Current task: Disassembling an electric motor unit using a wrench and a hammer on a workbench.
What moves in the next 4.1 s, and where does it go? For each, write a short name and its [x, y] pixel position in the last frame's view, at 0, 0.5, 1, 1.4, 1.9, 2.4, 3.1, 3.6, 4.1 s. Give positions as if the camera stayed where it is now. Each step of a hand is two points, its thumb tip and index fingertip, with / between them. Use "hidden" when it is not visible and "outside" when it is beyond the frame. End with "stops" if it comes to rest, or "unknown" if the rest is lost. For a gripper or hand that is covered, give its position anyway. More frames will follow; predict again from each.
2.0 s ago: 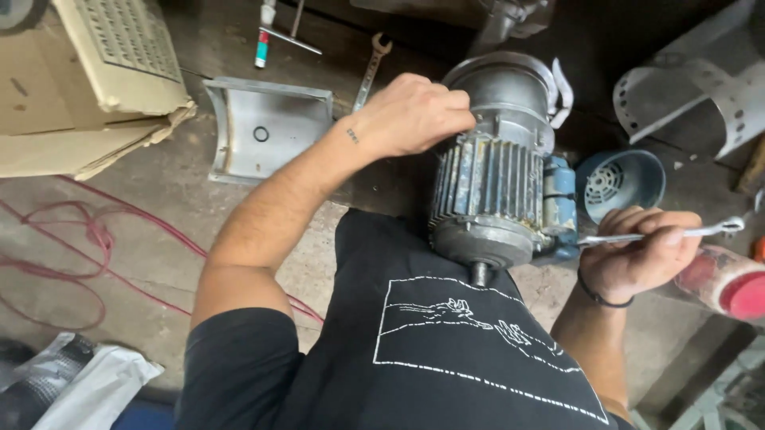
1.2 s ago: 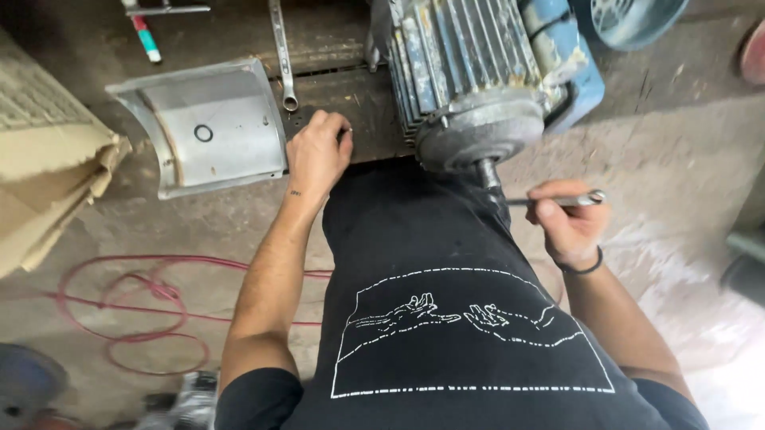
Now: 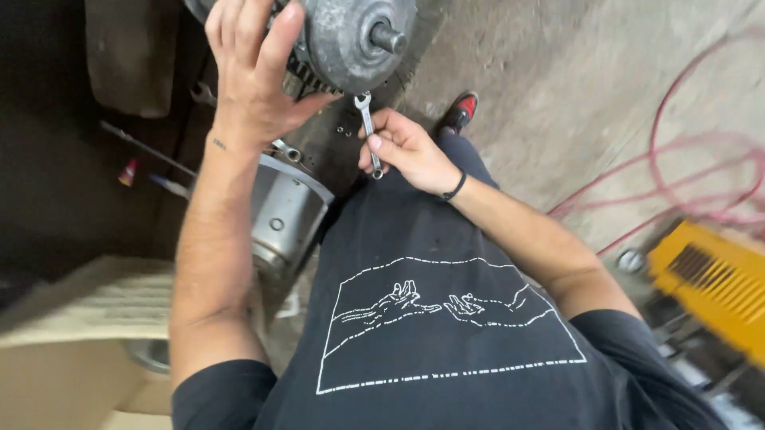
electric motor unit: [329, 36] [311, 29] [306, 23] [310, 28] [319, 28] [316, 21] [316, 20] [318, 23] [330, 30]
small combination wrench: [369, 135] [356, 136] [389, 111] [409, 108] [419, 102] [399, 100] [398, 99] [384, 115] [427, 88]
left hand: [349, 92]/[295, 13] [364, 86]/[287, 19] [374, 76]/[294, 17] [366, 67]/[286, 20] [370, 72]/[287, 25] [362, 80]/[284, 21] [357, 87]/[281, 20] [357, 82]/[279, 22] [359, 80]/[282, 24]
right hand: [373, 142]/[364, 139] [357, 137]/[348, 135] [389, 120]/[375, 123] [386, 117]/[399, 115] [396, 105]/[419, 98] [366, 111]/[406, 93] [364, 110]/[404, 92] [360, 100]/[384, 106] [403, 92]/[403, 84]

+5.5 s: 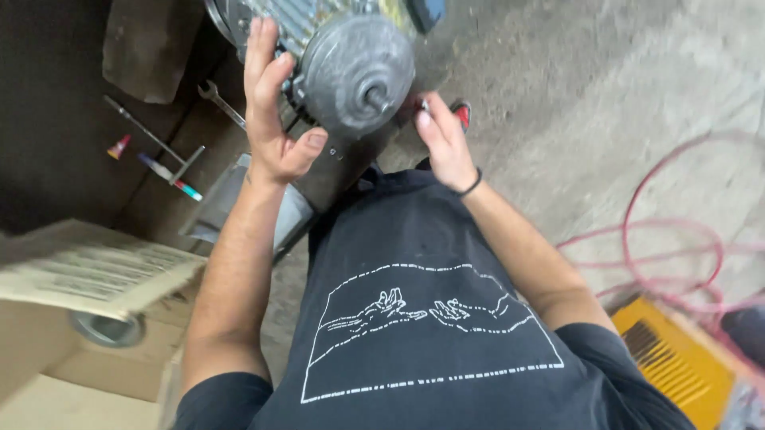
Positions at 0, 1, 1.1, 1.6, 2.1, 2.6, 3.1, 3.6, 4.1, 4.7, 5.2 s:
electric motor unit: [335, 54] [358, 60] [356, 60] [349, 55] [354, 55] [352, 56] [351, 57] [345, 55] [355, 58] [350, 56] [357, 57]
small combination wrench: [423, 106] [424, 81] [421, 79] [422, 74] [429, 88] [423, 80] [421, 82] [448, 82] [447, 90] [470, 63] [457, 84]
left hand: [322, 136]/[292, 60] [402, 83]/[328, 85] [404, 74]/[326, 84] [397, 68]/[330, 89] [404, 67]/[331, 89] [411, 68]/[332, 91] [389, 97]/[333, 91] [390, 98]/[331, 95] [386, 105]/[335, 97] [387, 105]/[335, 99] [395, 123]/[338, 105]
right hand: [424, 112]/[412, 118] [434, 87]/[424, 92] [433, 85]/[421, 89] [435, 78]/[434, 81] [441, 93]/[444, 98] [433, 89]/[428, 94] [423, 95]/[421, 105] [428, 107]/[444, 71] [421, 100]/[444, 60] [433, 79]/[460, 48] [428, 94]/[443, 52]

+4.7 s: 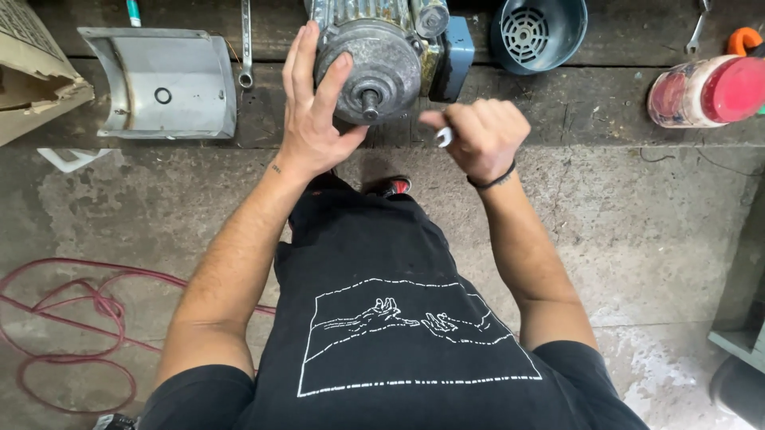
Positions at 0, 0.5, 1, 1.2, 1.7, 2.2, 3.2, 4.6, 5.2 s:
electric motor unit: [377, 54] [381, 58] [375, 30] stops
small combination wrench: [443, 135] [440, 144] [447, 137] [437, 141] [458, 117] [485, 79] [486, 82] [439, 102] [426, 103]
left hand: [369, 110]/[345, 60] [365, 124]/[343, 66] [392, 138]/[419, 116] [387, 130]/[402, 120] [384, 134]/[402, 116] [357, 128]/[394, 107] [357, 131]/[395, 108] [307, 98]/[309, 91] [291, 49]/[291, 10]
right hand: [416, 120]/[446, 121] [404, 126]/[435, 113] [430, 108]/[435, 105] [421, 113]/[426, 106] [422, 119]/[420, 109] [416, 108]/[426, 98] [422, 112]/[421, 99] [415, 118]/[422, 106] [426, 131]/[434, 118]

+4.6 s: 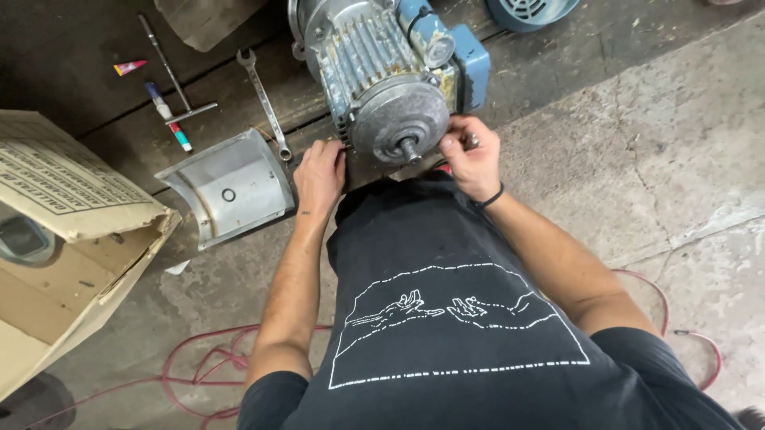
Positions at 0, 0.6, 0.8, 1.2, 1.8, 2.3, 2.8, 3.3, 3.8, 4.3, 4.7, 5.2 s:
electric motor unit: [382, 74] [382, 74] [382, 74] [370, 67] [373, 51] [375, 69] [390, 72] [397, 87] [387, 95] [399, 83] [399, 71] [384, 74]
small combination wrench: [470, 141] [453, 130] [465, 121] [493, 95] hidden hidden hidden hidden hidden hidden hidden hidden
yellow-handled ball-peen hammer: hidden hidden hidden hidden hidden hidden outside [552, 89] [522, 110] [546, 77] outside [360, 32]
left hand: [342, 156]/[341, 150] [320, 137]/[310, 109] [347, 156]/[319, 104] [377, 166]/[342, 91] [388, 107]/[325, 101] [341, 144]/[322, 117] [352, 166]/[347, 153] [373, 192]/[370, 177] [426, 215]/[421, 198] [439, 172]/[435, 151] [407, 181]/[419, 158] [375, 171]/[378, 200]
right hand: [445, 136]/[446, 122] [457, 137]/[460, 120] [463, 121]/[470, 112] [557, 47]/[557, 38] unknown

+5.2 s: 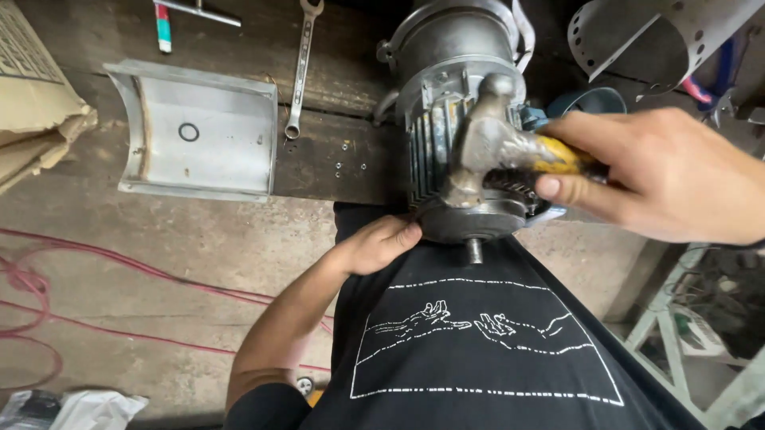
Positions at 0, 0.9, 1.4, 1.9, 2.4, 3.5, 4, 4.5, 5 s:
electric motor unit: [460, 137] [459, 144] [464, 152] [458, 140] [458, 140] [516, 147] [503, 210] [438, 193] [444, 200]
yellow-handled ball-peen hammer: [538, 153] [502, 142] [531, 93] [513, 152] [514, 138] [587, 253] [427, 268] [417, 258] [409, 254]
left hand: [418, 230]/[392, 246] [438, 267]/[453, 236] [438, 269]/[451, 237] [438, 263]/[449, 233] [439, 261]/[449, 231] [466, 226]/[458, 201] [511, 254]/[547, 215] [473, 220]/[484, 189] [489, 230]/[496, 195]
right hand: [545, 194]/[552, 158] [515, 174]/[503, 132] [535, 133]/[526, 74] [535, 186]/[504, 124] [542, 175]/[522, 152] [575, 240]/[561, 243] [415, 264]/[421, 259] [434, 252]/[411, 241] [428, 248]/[404, 237]

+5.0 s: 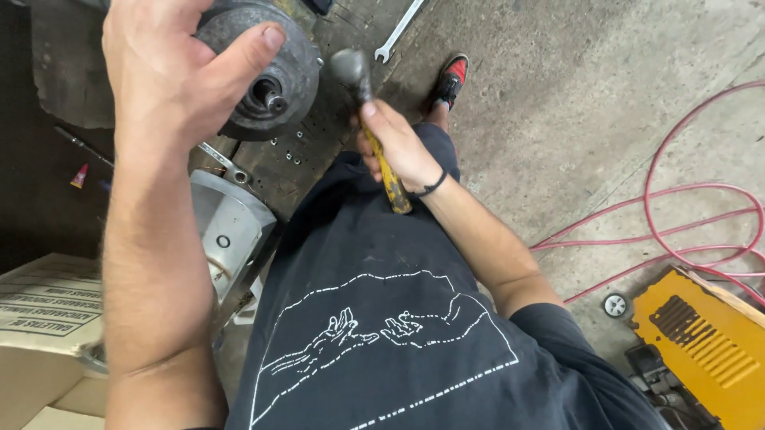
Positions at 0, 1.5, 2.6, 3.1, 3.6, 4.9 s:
electric motor unit: [257, 66] [229, 19] outside outside outside [293, 61]
yellow-handled ball-peen hammer: [373, 129] [388, 64] [391, 81] [382, 87] outside outside
left hand: [278, 25]/outside [269, 7]/outside [252, 8]/outside outside [229, 10]/outside [256, 88]/[226, 91]
right hand: [369, 104]/[355, 124] [381, 48]/[377, 63] [380, 66]/[377, 80] [380, 81]/[380, 92] outside outside

